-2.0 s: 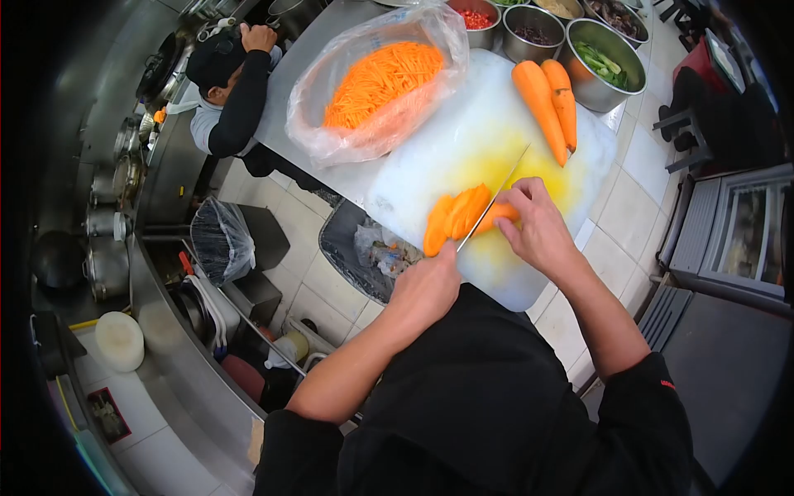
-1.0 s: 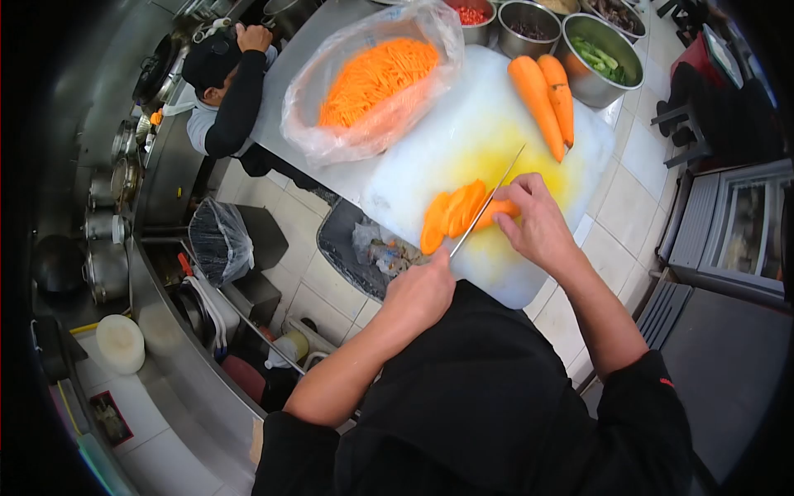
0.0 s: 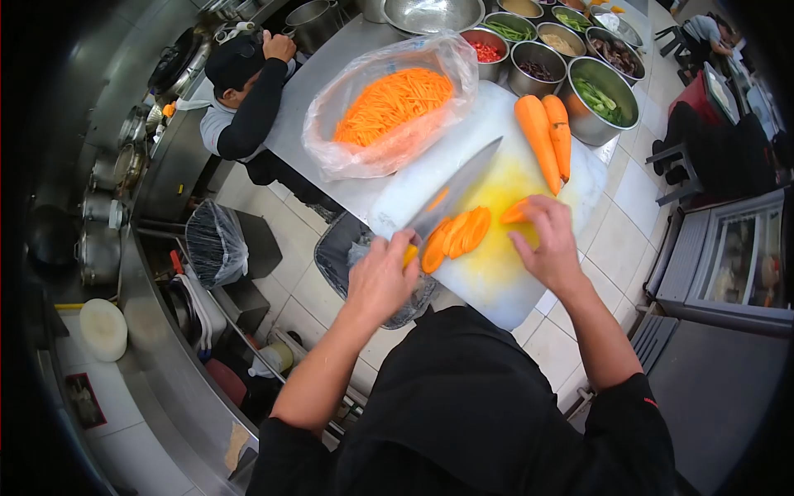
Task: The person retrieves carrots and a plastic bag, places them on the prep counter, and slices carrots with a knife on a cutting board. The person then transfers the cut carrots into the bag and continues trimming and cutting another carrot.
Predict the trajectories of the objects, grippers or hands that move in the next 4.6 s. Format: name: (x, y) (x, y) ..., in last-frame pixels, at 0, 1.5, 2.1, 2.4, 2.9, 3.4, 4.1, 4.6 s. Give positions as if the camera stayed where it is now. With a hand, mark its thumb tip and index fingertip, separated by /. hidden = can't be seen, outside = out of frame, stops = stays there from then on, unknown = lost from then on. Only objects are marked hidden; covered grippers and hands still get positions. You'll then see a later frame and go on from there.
yellow-handled chef's knife: (440, 206) (434, 177) (421, 184) stops
left hand: (416, 262)/(411, 238) (427, 195)/(422, 190) (438, 183)/(429, 176) (435, 186)/(431, 180) (444, 233)/(433, 231) (457, 241)/(447, 231) (423, 238)/(420, 229) (426, 228)/(425, 222)
right hand: (516, 242)/(522, 208) (442, 260)/(455, 206) (442, 262)/(462, 199) (444, 261)/(465, 199) (443, 263)/(467, 198) (444, 261)/(459, 204) (444, 262)/(454, 207) (432, 246)/(447, 197)

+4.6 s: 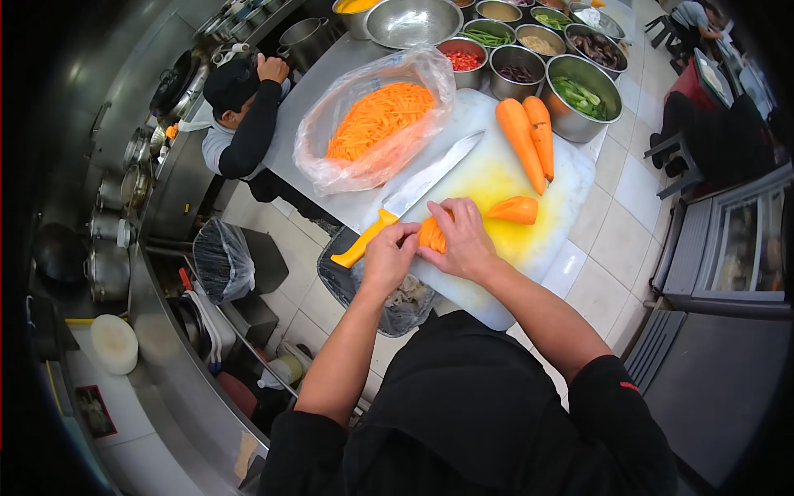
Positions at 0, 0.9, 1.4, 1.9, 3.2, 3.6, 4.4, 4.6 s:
left hand: (415, 235)/(414, 229) (432, 249)/(434, 236) (415, 244)/(417, 229) (416, 234)/(414, 231) (414, 233)/(411, 232) (415, 240)/(415, 228) (438, 250)/(441, 233) (437, 257)/(444, 239)
right hand: (420, 252)/(431, 204) (432, 249)/(439, 200) (426, 252)/(431, 211) (425, 249)/(426, 220) (420, 249)/(420, 214) (422, 246)/(418, 213) (441, 253)/(443, 205) (443, 254)/(441, 208)

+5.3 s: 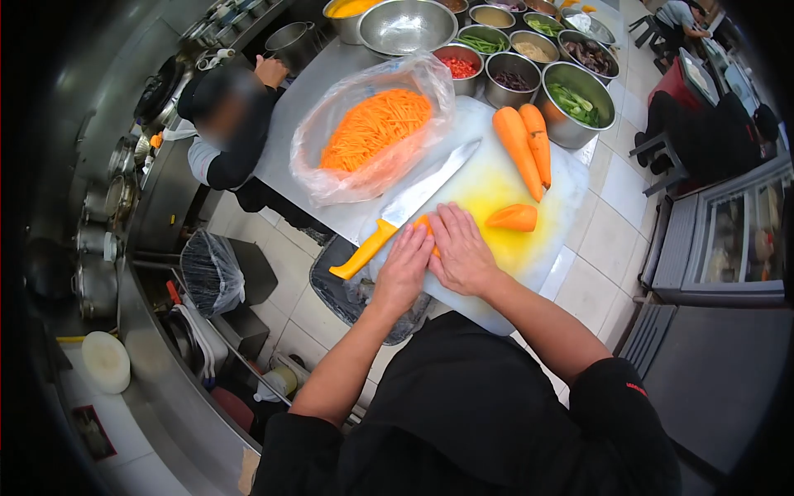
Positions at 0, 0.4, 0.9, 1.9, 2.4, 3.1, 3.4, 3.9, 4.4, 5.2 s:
yellow-handled chef's knife: (409, 203) (409, 203) (433, 255) (447, 297) (461, 256) (463, 257) (453, 282) (463, 267) (464, 262) (454, 286)
partly cut carrot piece: (514, 218) (514, 218) (495, 245) stops
left hand: (422, 258)/(430, 234) (388, 259)/(386, 231) (421, 292)/(411, 274) (425, 349)/(413, 348) (444, 300)/(433, 299) (445, 301)/(435, 298) (430, 334)/(418, 333) (442, 312)/(431, 309) (446, 303)/(437, 300) (429, 340)/(419, 336)
right hand: (430, 257)/(435, 215) (490, 245)/(493, 203) (501, 254)/(500, 231) (490, 246)/(490, 225) stops

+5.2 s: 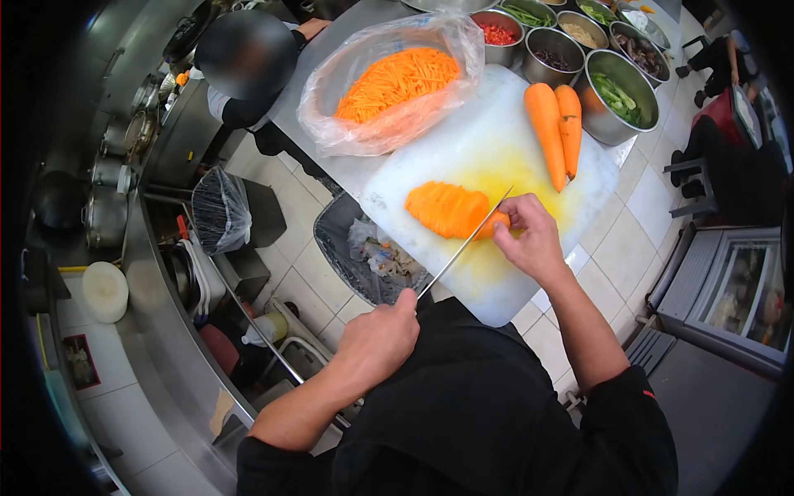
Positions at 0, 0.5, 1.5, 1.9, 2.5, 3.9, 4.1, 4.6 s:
yellow-handled chef's knife: (447, 264) (462, 245) (450, 264) (471, 241) (456, 262) (462, 258) (472, 244) (469, 243)
left hand: (409, 317)/(400, 310) (425, 293)/(418, 285) (413, 313)/(403, 307) (441, 282)/(433, 274) (417, 309)/(409, 304) (427, 303)/(418, 296) (441, 283)/(432, 276) (437, 280)/(434, 271)

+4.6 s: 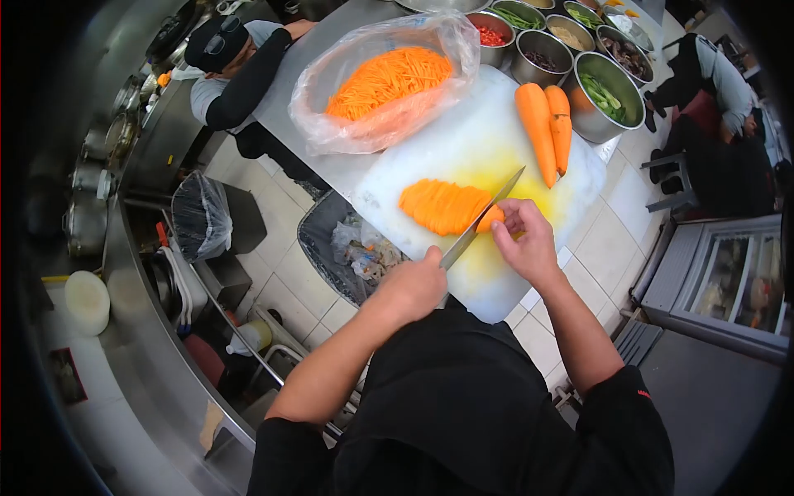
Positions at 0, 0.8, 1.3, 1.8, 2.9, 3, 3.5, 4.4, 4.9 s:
yellow-handled chef's knife: (465, 239) (470, 243) (462, 263) (470, 253) (465, 257) (466, 256) (474, 241) (466, 258) (468, 259)
left hand: (434, 277)/(430, 269) (442, 291)/(437, 282) (425, 318)/(418, 313) (440, 304)/(432, 296) (431, 309)/(421, 305) (436, 305)/(426, 300) (452, 278)/(441, 271) (432, 310)/(421, 305) (442, 308)/(429, 302)

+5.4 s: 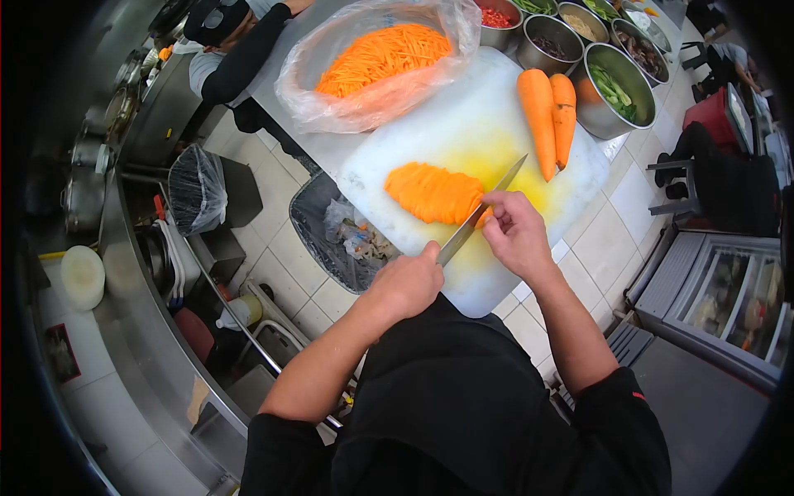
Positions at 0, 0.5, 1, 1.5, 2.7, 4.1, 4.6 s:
yellow-handled chef's knife: (462, 234) (458, 246) (455, 251) (466, 237) (452, 253) (458, 247) (452, 255)
left hand: (433, 269)/(427, 261) (423, 295)/(411, 287) (422, 298)/(411, 290) (441, 271)/(431, 264) (414, 304)/(402, 295) (420, 296)/(408, 290) (415, 306)/(402, 299)

